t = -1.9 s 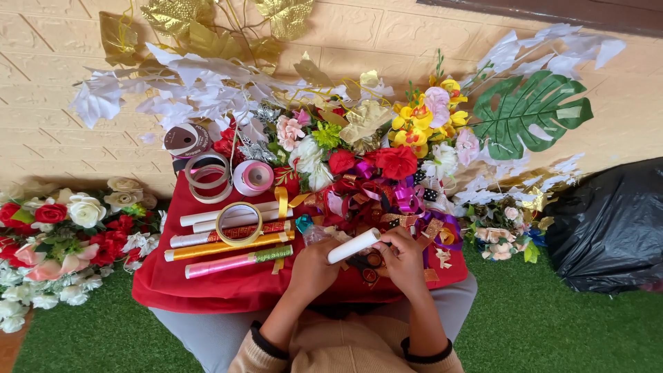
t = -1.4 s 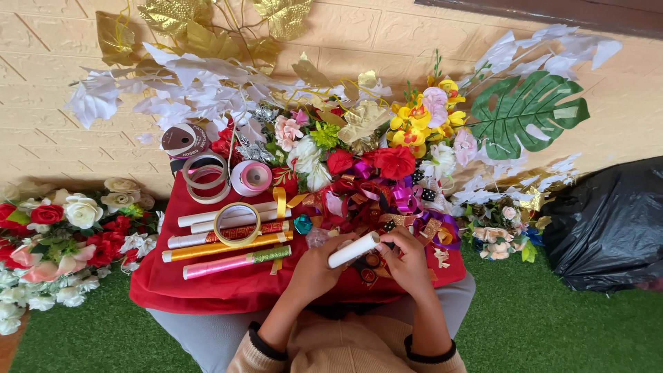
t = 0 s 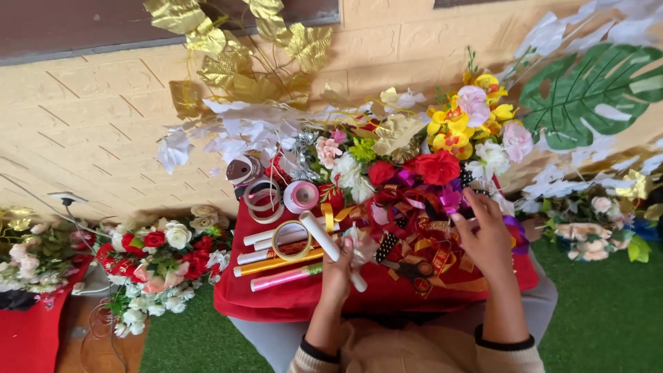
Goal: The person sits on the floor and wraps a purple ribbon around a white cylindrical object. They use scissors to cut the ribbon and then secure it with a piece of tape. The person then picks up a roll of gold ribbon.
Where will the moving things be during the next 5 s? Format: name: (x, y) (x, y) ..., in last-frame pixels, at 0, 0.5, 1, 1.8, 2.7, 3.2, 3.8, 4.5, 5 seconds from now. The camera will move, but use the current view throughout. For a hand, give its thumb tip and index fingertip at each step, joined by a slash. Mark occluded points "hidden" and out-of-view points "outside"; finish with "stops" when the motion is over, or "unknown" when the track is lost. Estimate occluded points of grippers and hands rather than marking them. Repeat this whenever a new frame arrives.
white cylindrical tube: (333, 251) (340, 255) (315, 254) (322, 252) (297, 250) (314, 247) (344, 249) (361, 241) (341, 242)
clear plastic wrapper: (359, 245) (363, 248) (351, 243) (359, 242) (326, 174) (302, 174) (312, 176) stops
black polka-dot ribbon: (385, 247) (385, 247) hidden hidden hidden hidden hidden (442, 227) (459, 235)
left hand: (347, 238)/(356, 241) (350, 239)/(362, 244) (323, 237)/(329, 237) (329, 237)/(337, 233) (305, 238)/(310, 235) (304, 242)/(328, 237) (338, 252)/(355, 245) (361, 245)/(372, 244) (336, 241)/(352, 238)
right hand: (456, 212)/(467, 189) (385, 264)/(386, 251) (415, 239)/(416, 240) (443, 221)/(451, 203) (344, 180)/(344, 178) (329, 188)/(318, 177) (413, 187)/(405, 171) (442, 243)/(449, 222) (489, 225)/(490, 218)

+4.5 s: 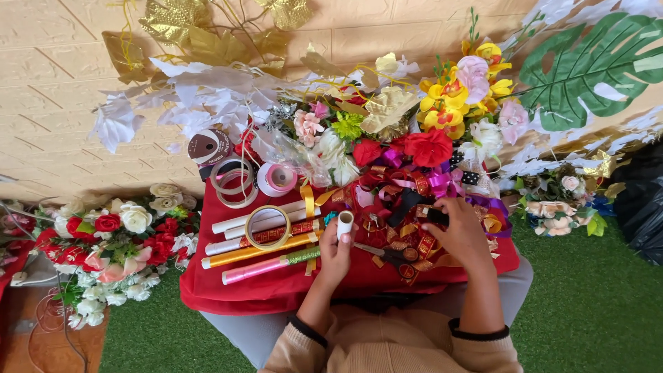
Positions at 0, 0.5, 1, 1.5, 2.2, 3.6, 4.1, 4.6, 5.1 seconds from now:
white cylindrical tube: (345, 227) (322, 228) (315, 231) (323, 233) (336, 232) (333, 225) (333, 225) (342, 232) (341, 232)
black polka-dot ribbon: (433, 214) (450, 221) (455, 216) (450, 217) hidden (436, 232) (437, 230) stops
plain black ribbon: (406, 206) (406, 206) (406, 206) (406, 206) (411, 207) (431, 201) (407, 217) stops
left hand: (345, 232)/(356, 230) (317, 228)/(335, 224) (307, 229)/(323, 225) (320, 233)/(335, 228) (336, 237)/(349, 236) (333, 236)/(347, 237) (333, 236)/(347, 237) (343, 242)/(350, 248) (342, 241)/(354, 246)
right hand: (428, 227)/(437, 206) (478, 209)/(478, 202) (481, 207)/(484, 197) (472, 208)/(472, 196) (408, 208)/(404, 200) (463, 207)/(465, 185) (464, 221)/(457, 210) (514, 224)/(513, 223) (504, 216)/(511, 200)

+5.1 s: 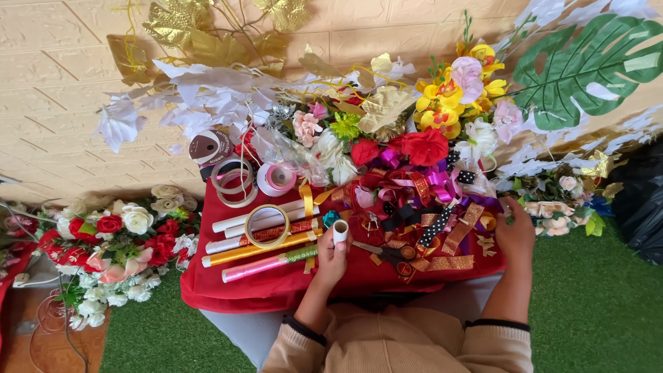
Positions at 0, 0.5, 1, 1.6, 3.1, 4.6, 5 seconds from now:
white cylindrical tube: (340, 232) (340, 232) (339, 231) (354, 241) (346, 241) stops
purple ribbon strip: (487, 209) (482, 206) (468, 195) (392, 252) (401, 227) stops
left hand: (340, 240)/(352, 245) (340, 241)/(351, 245) (340, 241)/(352, 246) (376, 251)/(360, 241) (356, 242)/(359, 235) (356, 241)/(356, 234) (359, 237)/(354, 235)
right hand: (501, 215)/(508, 199) (490, 212)/(496, 209) (487, 198)/(491, 192) (404, 249)/(403, 242) (434, 230)/(447, 217) (453, 226)/(453, 221) (466, 223)/(465, 221)

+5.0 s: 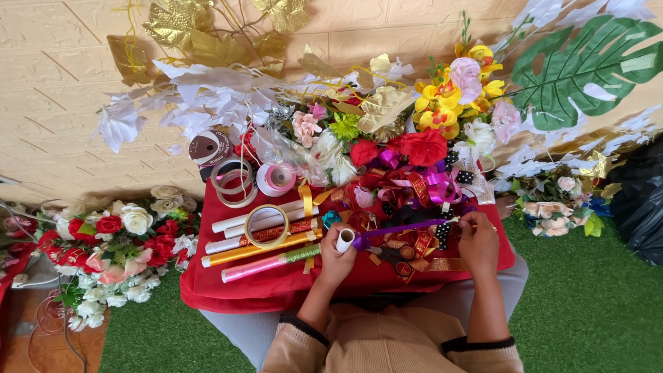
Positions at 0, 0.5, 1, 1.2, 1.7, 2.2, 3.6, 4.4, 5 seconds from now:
right hand: (465, 223)/(464, 221) (449, 232)/(451, 213) (443, 224)/(451, 205) (451, 224)/(460, 207) (433, 226)/(447, 207) (445, 225)/(448, 217) (472, 217)/(473, 209) (495, 218)/(504, 204) (426, 234)/(426, 215)

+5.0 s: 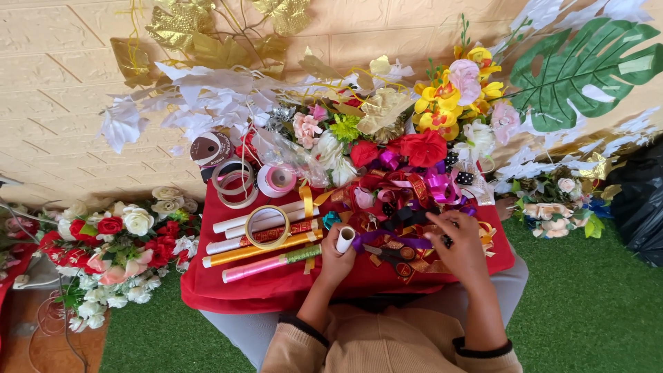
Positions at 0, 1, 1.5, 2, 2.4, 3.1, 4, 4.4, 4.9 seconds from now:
copper glitter ribbon: hidden (457, 219) (460, 221) (464, 241) (464, 241) (464, 244) (450, 232) stops
right hand: (426, 234)/(426, 216) (459, 220)/(461, 219) (468, 227)/(461, 220) (495, 230)/(492, 219) (481, 231)/(497, 224) (487, 230)/(484, 256) (444, 236)/(438, 231) (441, 230)/(440, 227) (431, 238)/(431, 230)

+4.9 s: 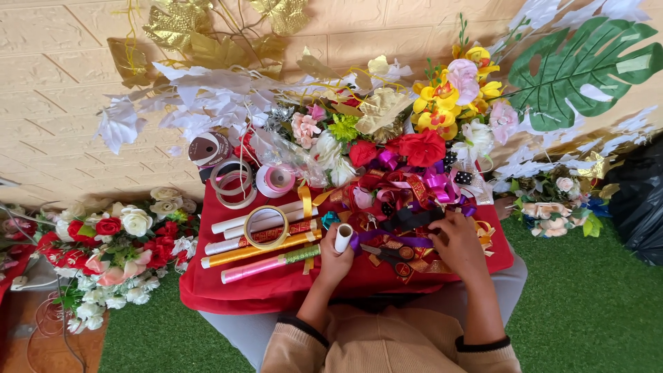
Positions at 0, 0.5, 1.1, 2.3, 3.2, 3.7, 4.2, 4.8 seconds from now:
white cylindrical tube: (343, 238) (343, 239) (327, 225) (329, 233) (362, 246) (374, 244) (385, 246) (381, 246)
purple ribbon strip: (400, 239) (400, 240) (388, 234) (404, 235) (458, 254) (397, 264) (400, 270) (401, 275)
left hand: (356, 237)/(352, 234) (355, 237)/(351, 234) (344, 234)/(345, 225) (347, 246)/(342, 239) (359, 252)/(375, 248) (401, 273)/(391, 258) (403, 276)/(398, 259) (396, 267)/(396, 271)
right hand: (431, 237)/(430, 229) (456, 220)/(458, 219) (445, 239)/(444, 228) (469, 226)/(467, 215) (467, 239)/(491, 215) (404, 267)/(408, 238) (407, 264)/(409, 236) (409, 264)/(411, 236)

